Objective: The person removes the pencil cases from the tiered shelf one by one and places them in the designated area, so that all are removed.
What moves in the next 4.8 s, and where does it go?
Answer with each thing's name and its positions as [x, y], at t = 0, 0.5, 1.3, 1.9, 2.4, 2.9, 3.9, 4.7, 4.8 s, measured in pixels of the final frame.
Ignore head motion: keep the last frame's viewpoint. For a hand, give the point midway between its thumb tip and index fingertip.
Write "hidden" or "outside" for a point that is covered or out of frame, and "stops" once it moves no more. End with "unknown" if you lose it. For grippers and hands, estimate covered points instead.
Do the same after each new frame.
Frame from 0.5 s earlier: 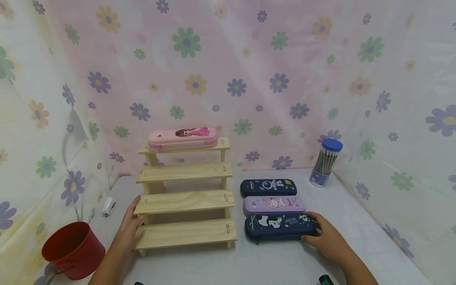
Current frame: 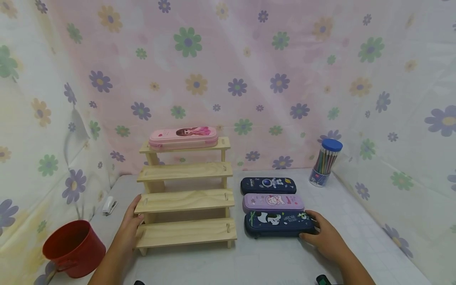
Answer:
right hand: [306, 223] [306, 223] [283, 194] [244, 162] [226, 150] [214, 136] [207, 137] [210, 141] [213, 141]

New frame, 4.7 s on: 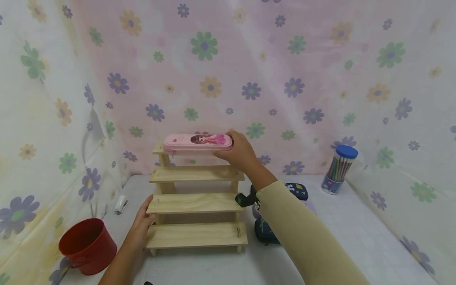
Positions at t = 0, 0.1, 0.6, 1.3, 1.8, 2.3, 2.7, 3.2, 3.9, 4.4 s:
pink princess pencil case: [197, 143] [200, 144] [210, 150] [228, 162] [243, 170] [252, 181] [261, 191] [270, 199] [285, 215] [295, 232]
right hand: [222, 144] [225, 144] [235, 151] [255, 166] [269, 174] [279, 186] [288, 195] [298, 202] [311, 217] [322, 231]

